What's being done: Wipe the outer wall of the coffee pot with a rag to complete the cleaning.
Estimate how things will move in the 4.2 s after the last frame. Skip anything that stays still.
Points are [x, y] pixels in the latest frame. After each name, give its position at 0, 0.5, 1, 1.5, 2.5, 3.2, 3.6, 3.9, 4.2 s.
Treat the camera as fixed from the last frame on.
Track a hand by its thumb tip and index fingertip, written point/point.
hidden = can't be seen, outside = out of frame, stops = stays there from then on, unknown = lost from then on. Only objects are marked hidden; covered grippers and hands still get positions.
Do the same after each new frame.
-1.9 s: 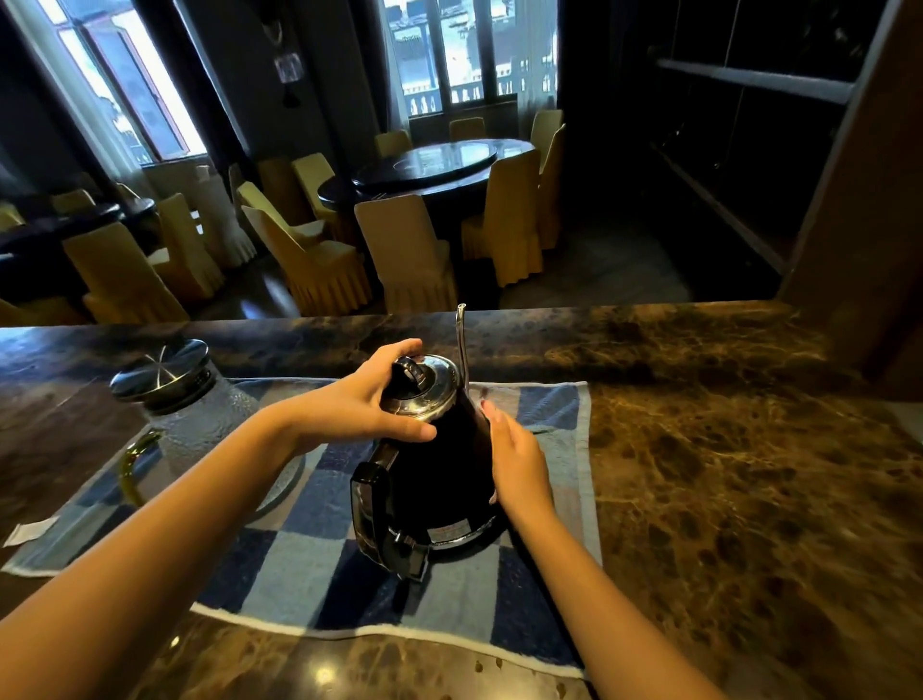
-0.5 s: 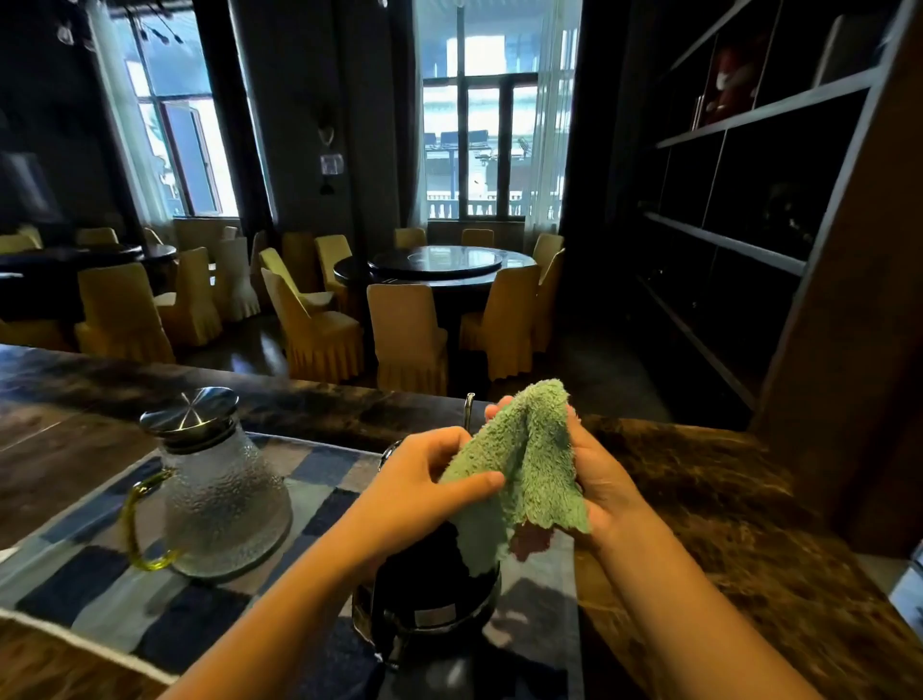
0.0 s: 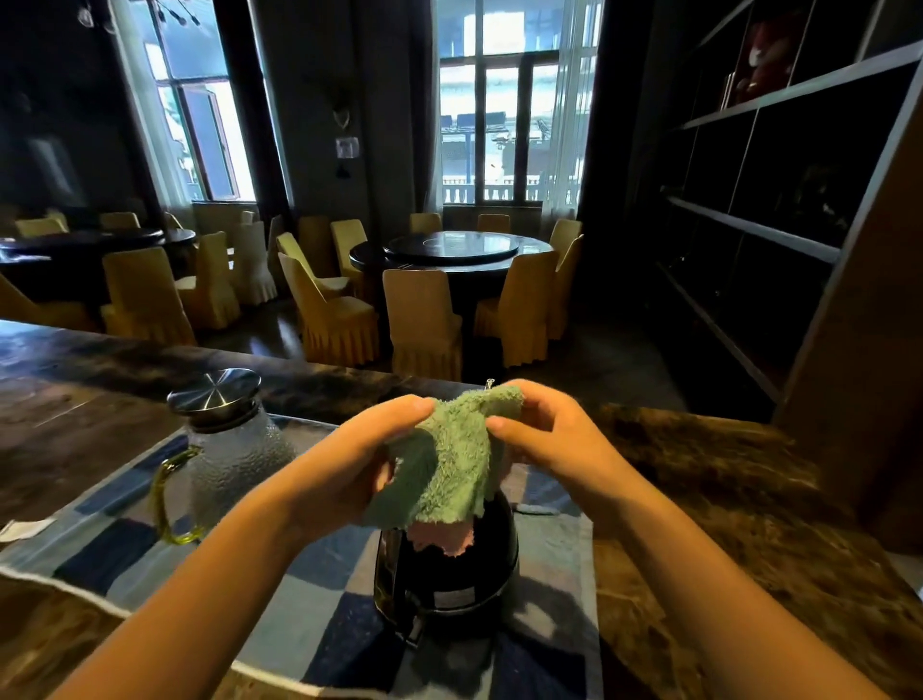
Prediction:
green and pink rag: [447, 465] [390, 532] [308, 463] [417, 463] [386, 487] [410, 496] [382, 509] [417, 482] [407, 514]
left hand: [442, 407]/[473, 426] [359, 512]/[413, 468] [330, 451]/[343, 436] [420, 427]/[449, 460] [382, 451]/[381, 478] [407, 440]/[449, 444] [403, 512]/[394, 469] [413, 415]/[445, 403] [407, 456]/[433, 462]
right hand: [484, 422]/[472, 410] [345, 449]/[316, 445] [402, 422]/[408, 430] [418, 414]/[438, 418] [434, 416]/[437, 420] stops

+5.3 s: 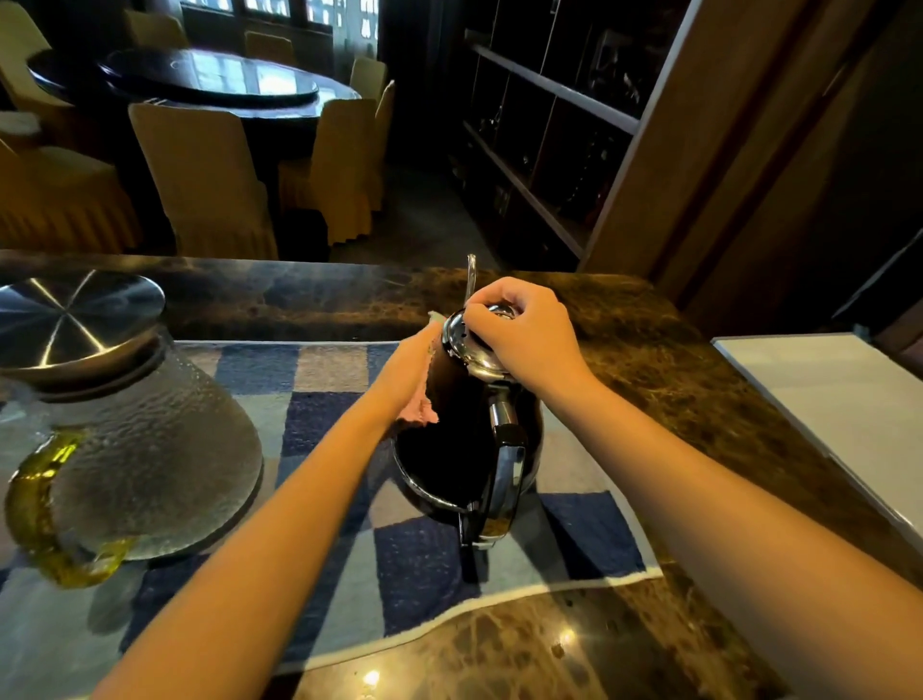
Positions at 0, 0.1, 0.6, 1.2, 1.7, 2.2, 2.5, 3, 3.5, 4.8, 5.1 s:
green and pink rag: [424, 393] [409, 415] [442, 357] [447, 423] [419, 461] [436, 384] [415, 441] [406, 410] [453, 409] [441, 358] [404, 424]
left hand: [437, 315]/[464, 337] [431, 353]/[455, 364] [445, 281]/[491, 304] [445, 391]/[445, 376] [423, 375]/[447, 384] [447, 294]/[482, 304] [421, 368]/[442, 370] [460, 339]/[465, 336] [463, 294]/[495, 276] [477, 311]/[467, 255] [422, 318]/[421, 308]
right hand: [464, 302]/[460, 307] [466, 306]/[462, 306] [462, 301]/[482, 293] [464, 305]/[459, 310] [466, 303]/[461, 307] [466, 306]/[461, 306] [467, 308]/[459, 307] [464, 306]/[458, 305] [461, 304]/[482, 284] stops

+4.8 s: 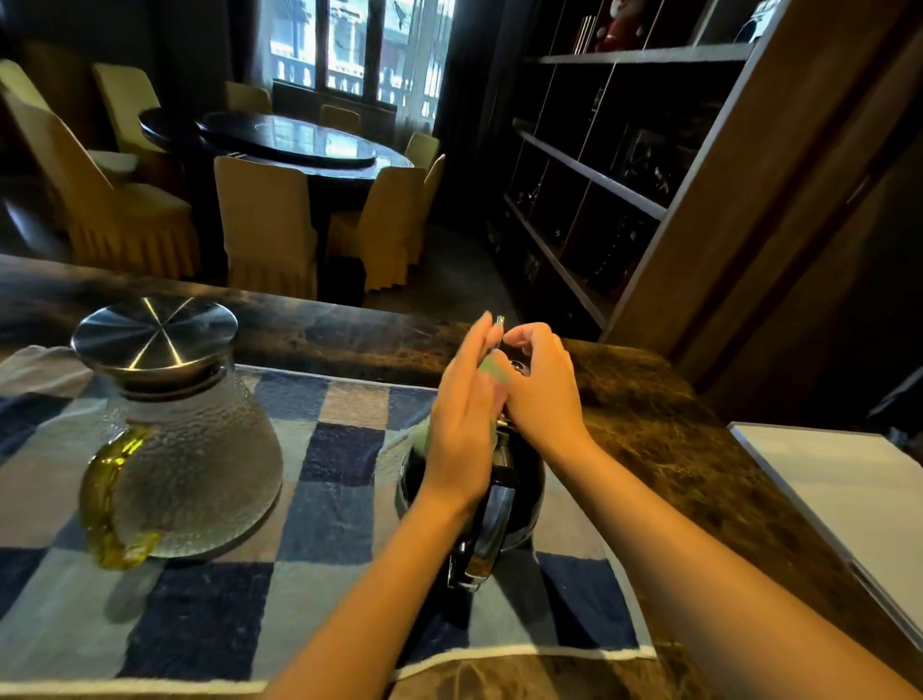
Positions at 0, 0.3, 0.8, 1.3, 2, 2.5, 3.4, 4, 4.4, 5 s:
green and pink rag: [459, 404] [416, 465] [453, 432] [415, 487] [401, 479] [431, 521] [501, 509] [524, 543] [517, 540] [493, 528]
left hand: [495, 367]/[491, 318] [445, 368]/[445, 359] [465, 317]/[513, 356] [456, 409]/[461, 414] [464, 392]/[468, 407] [407, 441]/[421, 431] [504, 476]/[485, 449] [509, 424]/[515, 467] [515, 510]/[502, 479] [460, 429]/[485, 460]
right hand: [493, 350]/[503, 336] [490, 352]/[503, 340] [489, 352]/[504, 343] [494, 349]/[506, 340] [498, 332]/[499, 329] [458, 362]/[465, 367] [470, 360]/[459, 366] [477, 359]/[456, 370] stops

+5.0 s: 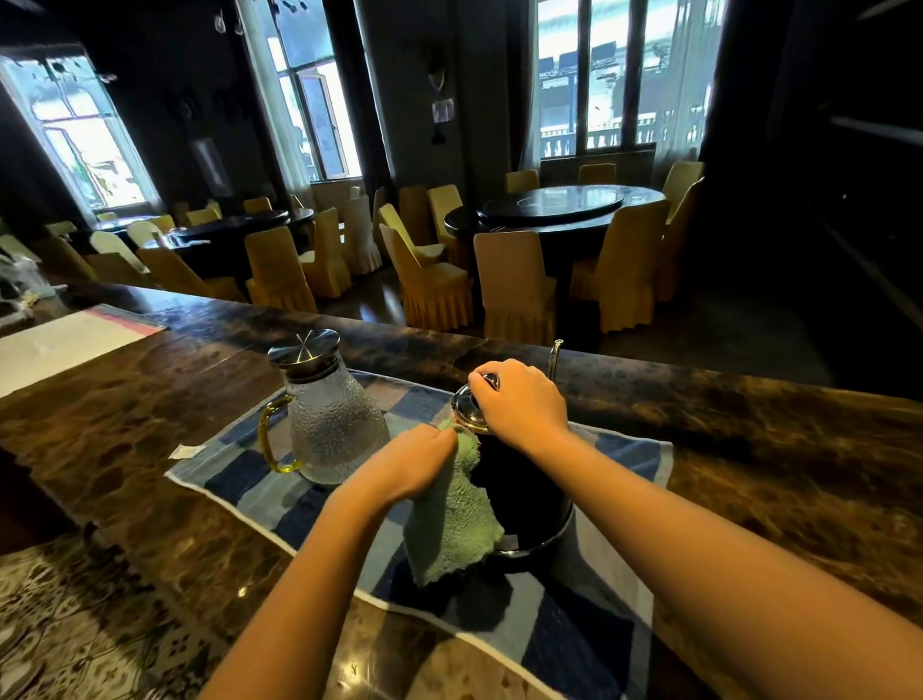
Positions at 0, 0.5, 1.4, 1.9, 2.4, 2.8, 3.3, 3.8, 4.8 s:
green and pink rag: [451, 512] [454, 519] [452, 548] [457, 554] [445, 576] [418, 601] [441, 461] [452, 517] [452, 524]
left hand: [447, 426]/[447, 452] [418, 437]/[455, 473] [404, 517]/[432, 511] [406, 511]/[418, 496] [447, 517]/[456, 534] [446, 530]/[461, 544] [436, 397]/[441, 397] [474, 453]/[463, 474] [400, 466]/[435, 460]

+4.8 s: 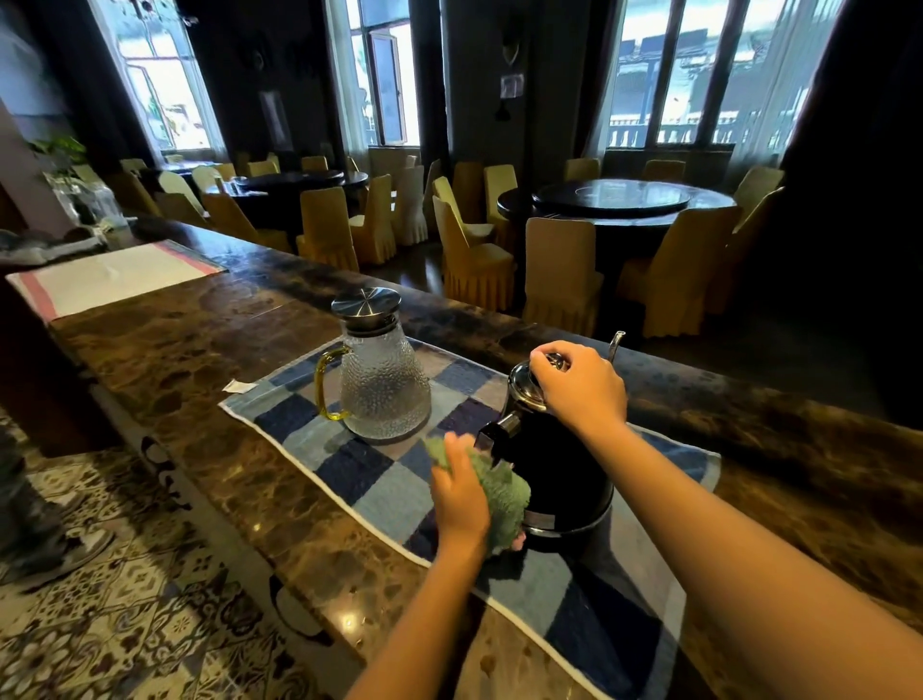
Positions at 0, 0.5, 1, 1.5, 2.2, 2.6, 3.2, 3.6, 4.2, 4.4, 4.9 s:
green and pink rag: [495, 494] [438, 494] [571, 362] [524, 353] [547, 394] [570, 374] [552, 346] [592, 384] [599, 413] [618, 434] [598, 405]
left hand: [451, 429]/[484, 430] [386, 438]/[428, 432] [521, 320]/[535, 326] [575, 413]/[533, 365] [545, 419]/[524, 360] [571, 418]/[548, 355] [569, 421]/[528, 368] [580, 437]/[513, 398] stops
right hand: [540, 349]/[531, 352] [536, 357]/[533, 356] [572, 355]/[567, 351] [527, 325]/[537, 371] [554, 403]/[540, 389] [585, 357]/[565, 363] [571, 349]/[550, 349] [599, 397]/[589, 421] [603, 420]/[588, 417] [619, 426]/[600, 415] [579, 422]/[570, 407]

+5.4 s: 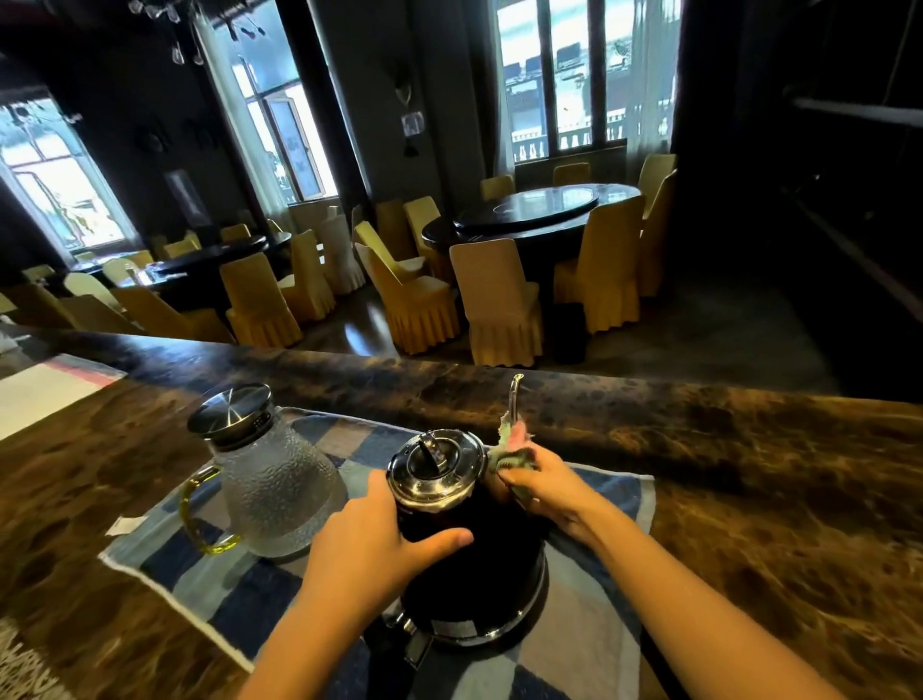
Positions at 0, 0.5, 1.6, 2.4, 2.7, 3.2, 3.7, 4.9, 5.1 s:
green and pink rag: [513, 453] [518, 448] [520, 445] [509, 489] [519, 479] [520, 481] [501, 476] [519, 502] [503, 518]
right hand: [494, 471]/[490, 452] [502, 475]/[499, 450] [503, 468]/[503, 466] [518, 490]/[491, 477] [515, 477]/[517, 506] [512, 473]/[488, 468] [504, 452]/[488, 481] [524, 481]/[497, 475] [513, 512]/[505, 468]

